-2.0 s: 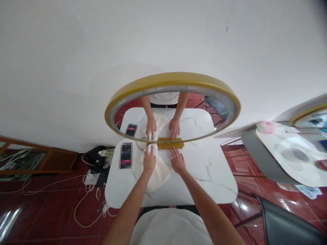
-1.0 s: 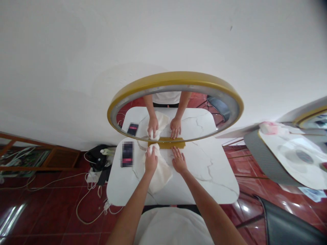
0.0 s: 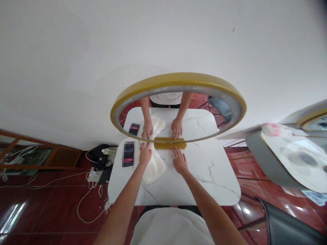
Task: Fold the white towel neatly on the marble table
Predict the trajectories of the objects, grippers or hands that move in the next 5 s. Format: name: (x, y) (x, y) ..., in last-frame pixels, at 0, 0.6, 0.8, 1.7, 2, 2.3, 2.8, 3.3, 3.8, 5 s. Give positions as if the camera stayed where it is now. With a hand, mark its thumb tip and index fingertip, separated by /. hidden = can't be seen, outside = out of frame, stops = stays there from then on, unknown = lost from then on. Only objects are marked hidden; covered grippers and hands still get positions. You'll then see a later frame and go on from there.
white towel: (151, 163) (153, 163) (153, 163) (158, 166) (165, 170) (171, 172) (182, 170) (183, 168) (189, 166) (193, 161)
left hand: (149, 150)/(149, 141) (151, 149)/(151, 140) (151, 149)/(151, 140) (156, 152)/(156, 144) (164, 158)/(165, 148) (171, 156)/(169, 148) (164, 154)/(165, 148) (160, 156)/(161, 147) (160, 158)/(161, 147) (160, 159)/(160, 148)
right hand: (177, 160)/(174, 148) (177, 160)/(174, 149) (177, 160)/(174, 148) (176, 160)/(174, 148) (176, 160)/(174, 149) (176, 158)/(175, 148) (167, 161)/(168, 149) (172, 159)/(171, 148) (177, 157)/(178, 147) (179, 151)/(181, 144)

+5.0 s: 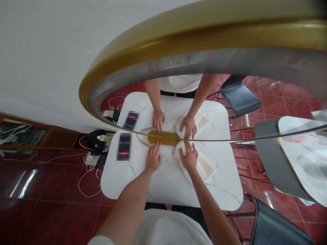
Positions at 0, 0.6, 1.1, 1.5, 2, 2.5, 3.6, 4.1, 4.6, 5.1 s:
white towel: (196, 163) (182, 162) (183, 163) (183, 164) (183, 165) (183, 167) (174, 157) (177, 157) (200, 165) (177, 159)
left hand: (158, 155)/(160, 144) (158, 156)/(160, 144) (158, 156)/(160, 144) (158, 156)/(160, 144) (158, 156)/(160, 144) (153, 153)/(150, 143) stops
right hand: (181, 150)/(184, 141) (165, 156)/(165, 146) (167, 156)/(166, 146) (167, 155)/(168, 146) (169, 157)/(170, 147) (167, 160)/(169, 150) (156, 153)/(153, 144) (161, 154)/(156, 144) (187, 154)/(187, 144) (161, 155)/(158, 144)

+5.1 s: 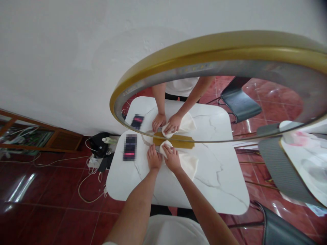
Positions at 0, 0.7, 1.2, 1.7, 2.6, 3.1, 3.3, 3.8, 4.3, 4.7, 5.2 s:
white towel: (182, 160) (174, 163) (159, 164) (161, 165) (158, 161) (162, 166) (161, 164) (162, 168) (158, 162) (161, 166) (163, 170)
left hand: (157, 153)/(154, 144) (158, 153)/(154, 144) (155, 151)/(151, 144) (161, 151)/(159, 142) (160, 147)/(159, 139) (163, 153)/(165, 143) (162, 150)/(163, 141) (163, 154)/(165, 144) (158, 147)/(157, 138) (160, 151)/(161, 142) (164, 156)/(165, 146)
right hand: (166, 156)/(163, 146) (180, 159)/(183, 149) (169, 165)/(169, 154) (173, 156)/(173, 146) stops

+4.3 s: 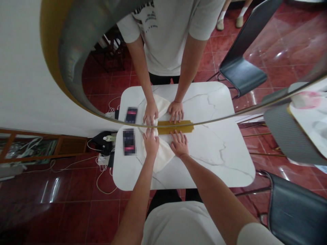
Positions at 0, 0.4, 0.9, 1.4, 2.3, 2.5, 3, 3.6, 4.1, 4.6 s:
white towel: (158, 151) (161, 155) (164, 158) (167, 156) (185, 146) (193, 146) (203, 146) (206, 151) (193, 168) (196, 168)
left hand: (156, 136)/(154, 128) (159, 140)/(158, 131) (163, 144)/(163, 134) (164, 142)/(160, 134) (162, 143)/(162, 134) (162, 143)/(162, 134) (162, 144)/(162, 134) (163, 144)/(162, 134) (163, 154)/(163, 146) (178, 168)/(176, 164)
right hand: (172, 143)/(172, 132) (172, 143)/(172, 133) (172, 143)/(172, 132) (175, 142)/(174, 132) (170, 145)/(165, 135) (177, 142)/(175, 132) (189, 135)/(189, 126) (191, 143)/(191, 132) (182, 170)/(178, 157) (194, 170)/(191, 159)

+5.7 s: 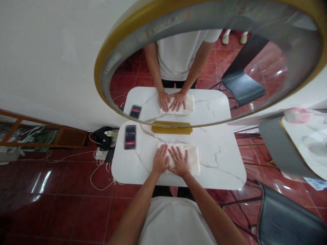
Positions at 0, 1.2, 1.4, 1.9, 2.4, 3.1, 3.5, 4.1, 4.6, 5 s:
white towel: (178, 160) (176, 151) (176, 150) (182, 171) (182, 172) (176, 156) (174, 149) (174, 149) (173, 157) (160, 164)

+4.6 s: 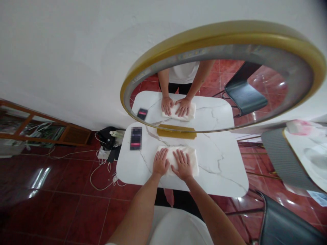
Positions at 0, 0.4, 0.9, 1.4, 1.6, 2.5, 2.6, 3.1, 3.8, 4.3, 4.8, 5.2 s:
white towel: (177, 161) (164, 166) (144, 167) (142, 167) (143, 167) (180, 172) (188, 172) (217, 178) (222, 162) (221, 146) (222, 141) (223, 152)
left hand: (167, 160)/(168, 150) (153, 167)/(155, 157) (134, 167)/(136, 157) (132, 167)/(133, 156) (133, 166)/(133, 156) (169, 170)/(170, 160) (176, 171)/(178, 160) (204, 173)/(207, 161) (210, 160)/(212, 150) (210, 146)/(211, 137) (211, 140)/(211, 131) (213, 150)/(215, 140)
right hand: (171, 165)/(174, 152) (159, 172)/(161, 157) (140, 172)/(142, 158) (138, 172)/(140, 157) (139, 172)/(140, 158) (176, 176)/(178, 163) (184, 177)/(186, 163) unknown

